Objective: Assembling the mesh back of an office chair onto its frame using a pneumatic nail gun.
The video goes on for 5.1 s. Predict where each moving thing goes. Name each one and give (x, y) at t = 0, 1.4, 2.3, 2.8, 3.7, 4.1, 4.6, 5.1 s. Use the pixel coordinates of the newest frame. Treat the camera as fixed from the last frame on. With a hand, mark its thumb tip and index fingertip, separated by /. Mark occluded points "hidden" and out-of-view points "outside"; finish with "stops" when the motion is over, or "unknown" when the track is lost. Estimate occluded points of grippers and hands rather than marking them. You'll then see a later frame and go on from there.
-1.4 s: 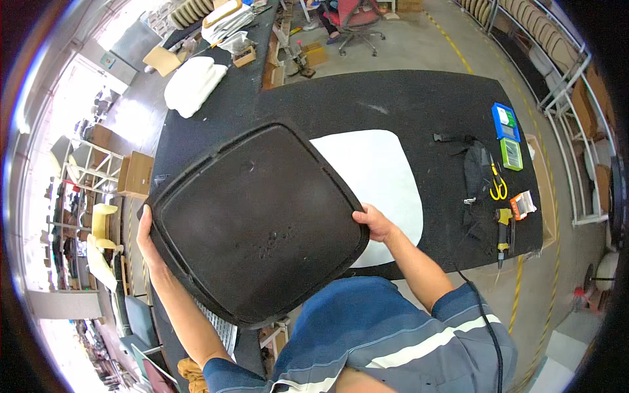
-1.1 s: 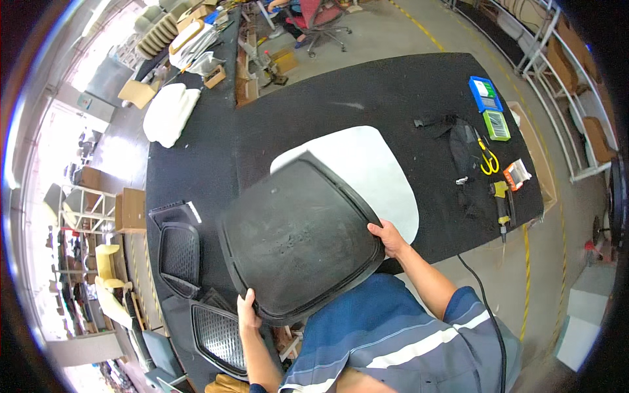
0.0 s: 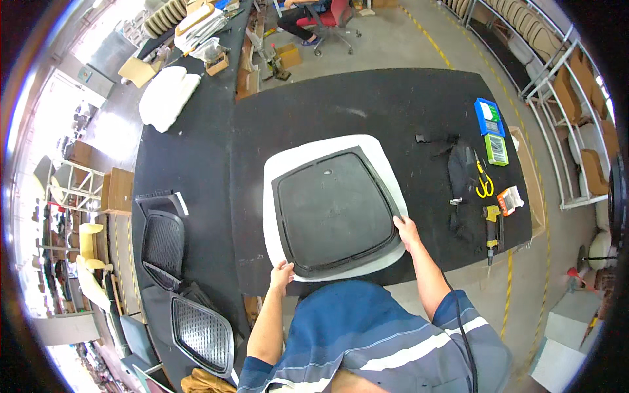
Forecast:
right hand: (394, 217)/(395, 216) (383, 223)/(392, 210) (379, 224)/(392, 216) (382, 222)/(393, 213) (380, 218)/(389, 208) (381, 223)/(391, 215) stops

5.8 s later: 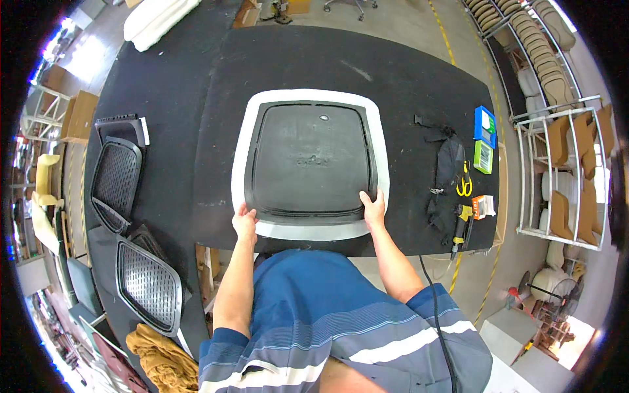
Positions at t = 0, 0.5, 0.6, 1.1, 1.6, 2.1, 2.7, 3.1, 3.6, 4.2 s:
left hand: (255, 211)/(247, 202) (254, 209)/(247, 201) (256, 203)/(251, 199) (254, 204)/(245, 200) (254, 205)/(248, 200) (250, 203)/(245, 195) (257, 197)/(252, 193) (259, 195)/(250, 188) (258, 197)/(247, 190) (258, 199)/(246, 191)

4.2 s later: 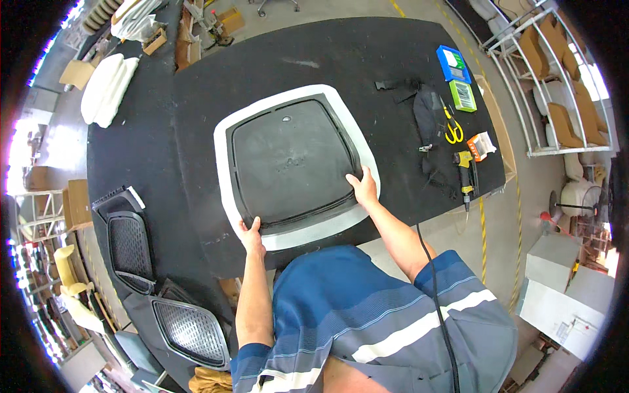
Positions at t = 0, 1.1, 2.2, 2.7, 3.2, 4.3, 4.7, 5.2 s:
perforated black plastic chair panel: (191, 332) (191, 332) (191, 332) (191, 332) (191, 332) (183, 335) (141, 258) (274, 175)
left hand: (258, 218)/(246, 215) (258, 217)/(247, 214) (254, 227)/(245, 224) (258, 231)/(247, 227) (256, 271)/(250, 267) (202, 346)/(201, 347) (189, 302)/(195, 311) (284, 249)/(286, 243)
right hand: (348, 176)/(362, 165) (348, 176)/(362, 168) (360, 180)/(365, 177) (361, 175)/(366, 176) (369, 164)/(374, 163) (356, 198)/(353, 195) (333, 190)/(329, 187) (349, 159)/(332, 168)

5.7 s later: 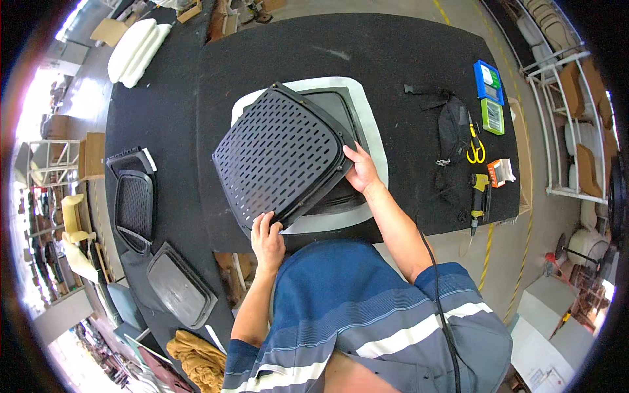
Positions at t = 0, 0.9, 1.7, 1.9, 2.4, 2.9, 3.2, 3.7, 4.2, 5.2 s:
perforated black plastic chair panel: (281, 158) (305, 149) (303, 151) (305, 151) (305, 150) (307, 148) (311, 147) (306, 142) (283, 132) (287, 138)
left hand: (276, 235)/(279, 226) (272, 225)/(273, 216) (269, 231)/(267, 223) (271, 233)/(269, 224) (275, 229)/(271, 226) (285, 230)/(279, 225) (275, 223)/(272, 220) (260, 217)/(259, 210) (248, 221)/(244, 212) (241, 233)/(237, 226)
right hand: (347, 146)/(340, 137) (373, 187)/(369, 190) (374, 182)/(371, 186) (375, 182)/(373, 186) (379, 180)/(377, 182) (383, 178)/(382, 183) (382, 180)/(381, 182) (371, 191)/(366, 175) (370, 198)/(360, 172) (373, 191)/(360, 164)

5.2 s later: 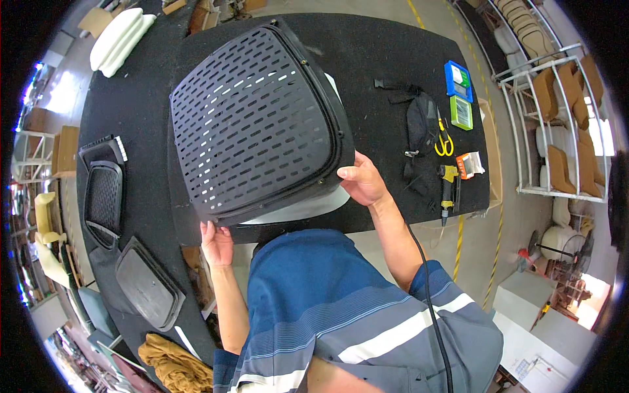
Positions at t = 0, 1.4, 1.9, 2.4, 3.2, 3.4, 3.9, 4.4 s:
perforated black plastic chair panel: (258, 124) (252, 122) (254, 118) (258, 112) (245, 125) (243, 126) (251, 127) (259, 124)
left hand: (209, 223)/(204, 215) (227, 229)/(207, 191) (231, 232)/(210, 193) (233, 233)/(218, 204) (227, 235)/(214, 210) (229, 236)/(217, 213) (228, 238)/(216, 213) (234, 233)/(218, 206)
right hand: (342, 172)/(329, 148) (371, 159)/(360, 138) (373, 161)/(362, 140) (372, 168)/(363, 140) (356, 172)/(348, 130) (352, 178)/(344, 132) (350, 173)/(341, 130) (371, 168)/(363, 137)

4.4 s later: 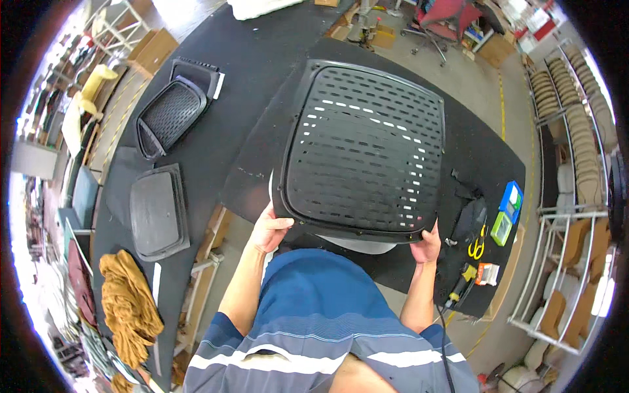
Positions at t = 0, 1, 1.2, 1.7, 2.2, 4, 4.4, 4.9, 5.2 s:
perforated black plastic chair panel: (366, 151) (365, 147) (365, 147) (340, 130) (342, 135) (365, 135) stops
left hand: (291, 223)/(288, 192) (298, 217)/(296, 186) (291, 212)/(294, 188) (272, 213)/(275, 191) (271, 216)/(276, 195) (300, 212)/(304, 190) stops
right hand: (424, 234)/(429, 208) (428, 231)/(435, 206) (427, 224)/(433, 198) (429, 167)/(419, 153) (435, 160)/(420, 154) (446, 189)/(430, 183) (447, 192)/(434, 184) (449, 191)/(435, 183) (453, 195)/(438, 184)

